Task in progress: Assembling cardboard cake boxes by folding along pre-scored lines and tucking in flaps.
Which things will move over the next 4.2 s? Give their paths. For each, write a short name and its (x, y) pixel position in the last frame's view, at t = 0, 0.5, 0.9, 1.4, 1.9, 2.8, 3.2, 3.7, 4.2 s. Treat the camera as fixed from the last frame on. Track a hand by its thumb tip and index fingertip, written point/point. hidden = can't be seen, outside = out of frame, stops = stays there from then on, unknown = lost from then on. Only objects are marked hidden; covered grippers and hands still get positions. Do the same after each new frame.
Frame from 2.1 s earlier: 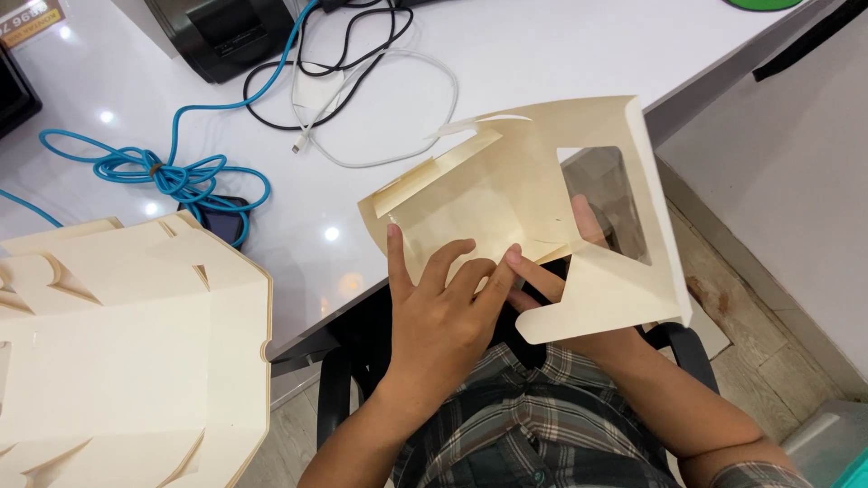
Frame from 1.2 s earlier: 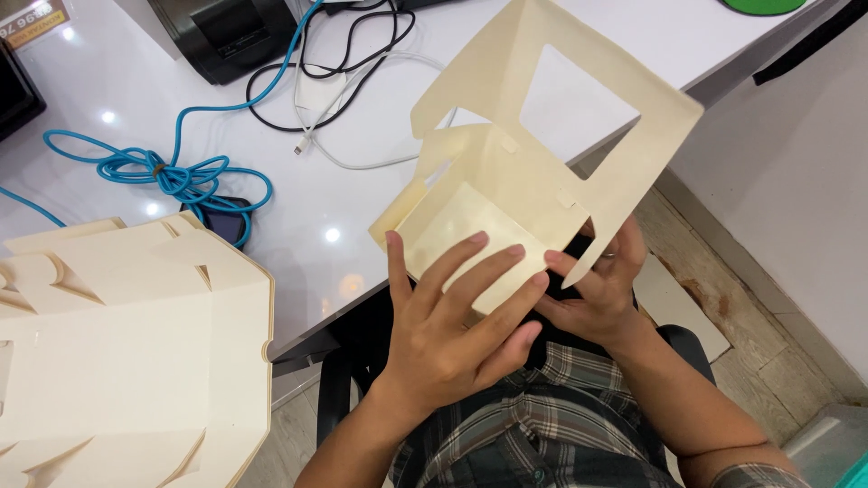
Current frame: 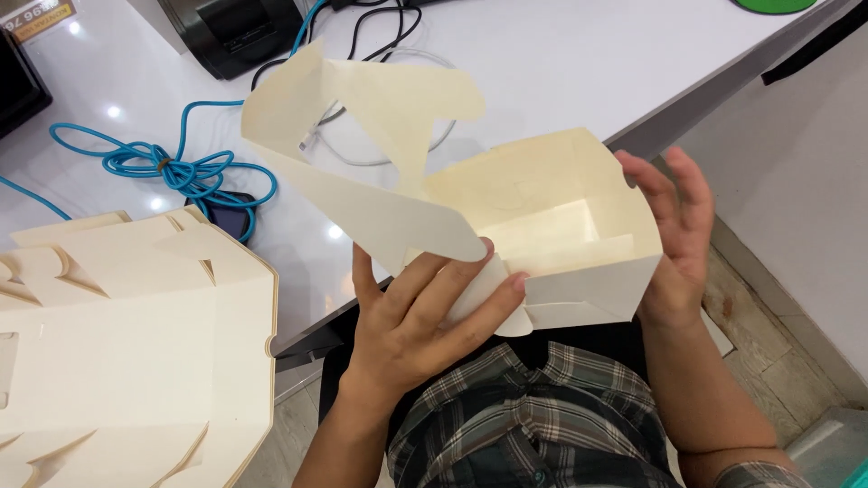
cream cardboard cake box with window lid: (502, 217) (550, 243) (543, 245) (546, 245) (542, 245) (550, 240) (547, 240) (550, 234) (557, 240)
left hand: (503, 271)/(520, 279) (539, 299)/(554, 318) (556, 360)/(508, 265) (533, 338)/(530, 272) (512, 307)/(506, 245) (529, 305)/(505, 268) (546, 325)/(547, 280) (526, 301)/(515, 266) (544, 331)/(563, 291)
right hand: (629, 234)/(676, 158) (687, 358)/(701, 236) (663, 325)/(668, 214) (637, 328)/(667, 206) (631, 334)/(673, 217) (623, 370)/(703, 300) (622, 359)/(698, 296) (638, 372)/(712, 320) (641, 371)/(718, 315)

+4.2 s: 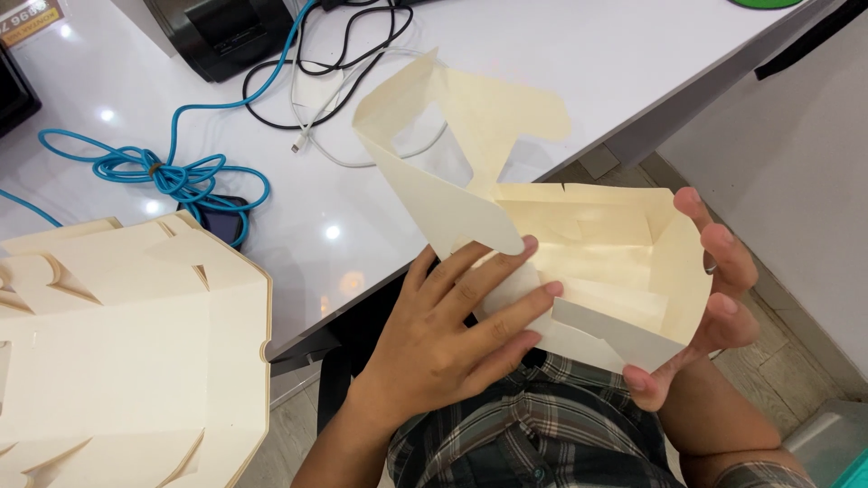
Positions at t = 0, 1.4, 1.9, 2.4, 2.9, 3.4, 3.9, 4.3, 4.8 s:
cream cardboard cake box with window lid: (549, 237) (547, 238) (547, 244) (544, 238) (538, 237) (548, 243) (499, 190) (499, 183) (500, 191)
left hand: (537, 329)/(555, 289) (552, 355)/(550, 277) (537, 361)/(559, 286) (545, 346)/(553, 271) (532, 356)/(544, 265) (545, 354)/(552, 279) (530, 285)/(563, 290) (495, 266)/(543, 258) (517, 283)/(532, 271)
right hand: (635, 368)/(709, 310) (639, 375)/(698, 325) (643, 369)/(710, 306) (642, 356)/(711, 284) (642, 360)/(698, 286) (647, 365)/(703, 284) (584, 286)/(606, 258) (566, 289)/(580, 285) (558, 294)/(567, 295)

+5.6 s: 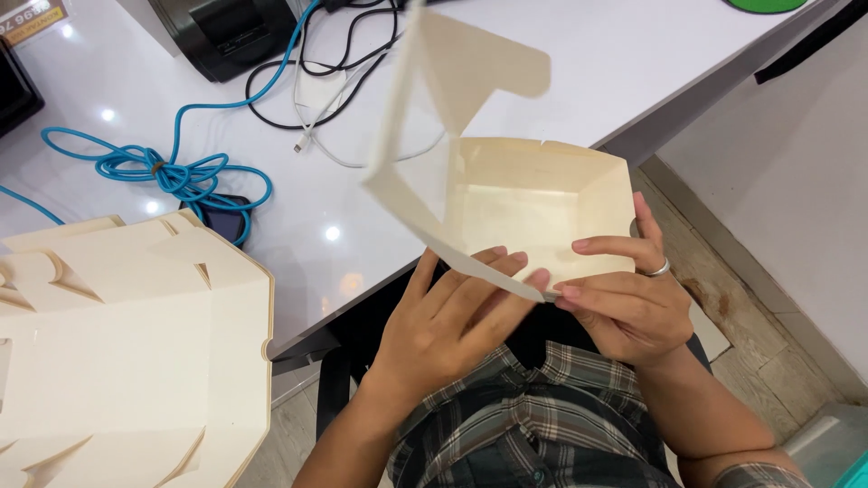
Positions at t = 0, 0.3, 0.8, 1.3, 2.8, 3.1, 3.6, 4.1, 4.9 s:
cream cardboard cake box with window lid: (509, 190) (524, 199) (512, 191) (555, 290) (559, 300) (573, 286) (565, 285) stops
left hand: (523, 291)/(542, 278) (526, 293)/(545, 289) (528, 297)/(535, 268) (476, 442)/(448, 273) (497, 433)/(475, 305) (495, 411)/(485, 300) (495, 405)/(483, 291) (492, 405)/(484, 295) (496, 394)/(481, 291)
right hand: (560, 294)/(567, 299) (551, 299)/(559, 303) (562, 320)/(596, 287) (620, 268)/(666, 203) (625, 276)/(660, 216) (634, 298)/(670, 240) (633, 296)/(665, 239) (634, 297)/(663, 242) (624, 301)/(647, 249)

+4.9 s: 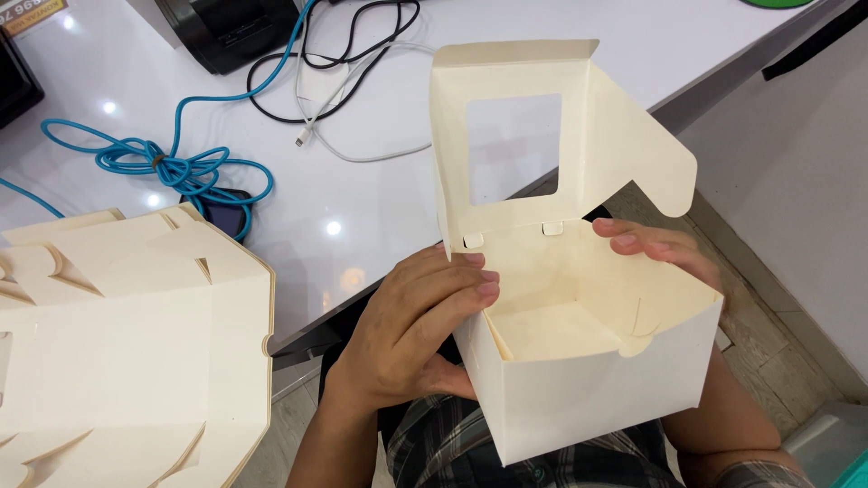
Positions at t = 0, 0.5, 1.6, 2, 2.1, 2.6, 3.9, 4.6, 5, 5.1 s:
cream cardboard cake box with window lid: (570, 278) (568, 279) (534, 181) (533, 176) (526, 181) (518, 176) (562, 214) (499, 303) (513, 287) (523, 278)
left hand: (502, 392)/(487, 288) (501, 400)/(486, 291) (497, 349)/(476, 219) (505, 311)/(492, 231) (512, 316)/(498, 247) (516, 305)/(470, 248) (428, 280)/(439, 297) (412, 293)/(422, 256) (445, 286)/(466, 290) (454, 283)/(474, 292)
right hand: (631, 299)/(655, 247) (627, 298)/(648, 246) (567, 262)/(604, 215) (561, 259)/(592, 209) (557, 264)/(589, 209) (564, 262)/(590, 196) (613, 235)/(608, 159) (536, 307)/(513, 204) (565, 276)/(503, 261) (567, 267)/(507, 261)

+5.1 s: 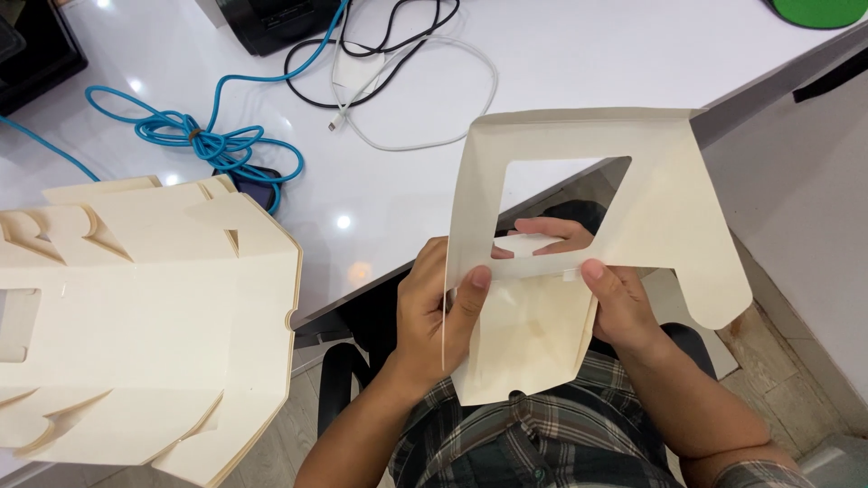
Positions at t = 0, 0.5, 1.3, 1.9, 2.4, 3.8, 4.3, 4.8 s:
cream cardboard cake box with window lid: (549, 271) (565, 268) (563, 275) (584, 256) (562, 255) (572, 255) (568, 253) (563, 255)
left hand: (484, 268)/(500, 280) (516, 263)/(544, 250) (527, 263)/(546, 229) (536, 287)/(542, 236) (510, 266)/(536, 231) (514, 265)/(533, 246) (517, 260)/(535, 233) (511, 268)/(531, 245)
right hand: (593, 264)/(531, 256) (612, 260)/(557, 224) (605, 259)/(557, 245) (626, 231)/(576, 214) (598, 244)/(564, 214) (597, 259)/(627, 262) (583, 254)/(595, 243) (593, 262)/(599, 244)

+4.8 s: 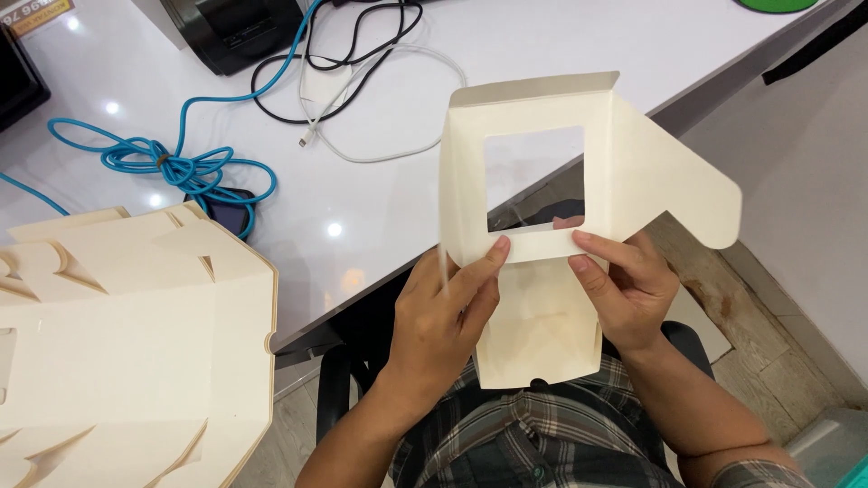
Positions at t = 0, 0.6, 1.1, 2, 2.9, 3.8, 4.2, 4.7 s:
cream cardboard cake box with window lid: (540, 255) (537, 260) (550, 240) (541, 209) (518, 191) (523, 188) (535, 183) (525, 185)
left hand: (489, 272)/(505, 248) (490, 272)/(503, 247) (504, 284)/(516, 231) (470, 253)/(494, 226) (450, 240)/(481, 214) (460, 246)/(467, 240) (460, 243)/(479, 235) (461, 241)/(474, 230)
right hand: (572, 258)/(575, 241) (573, 251)/(569, 242) (591, 233)/(594, 213) (617, 234)/(600, 207) (577, 244)/(572, 235) (595, 233)/(587, 231) (603, 224)/(587, 221) (592, 228)/(576, 222)

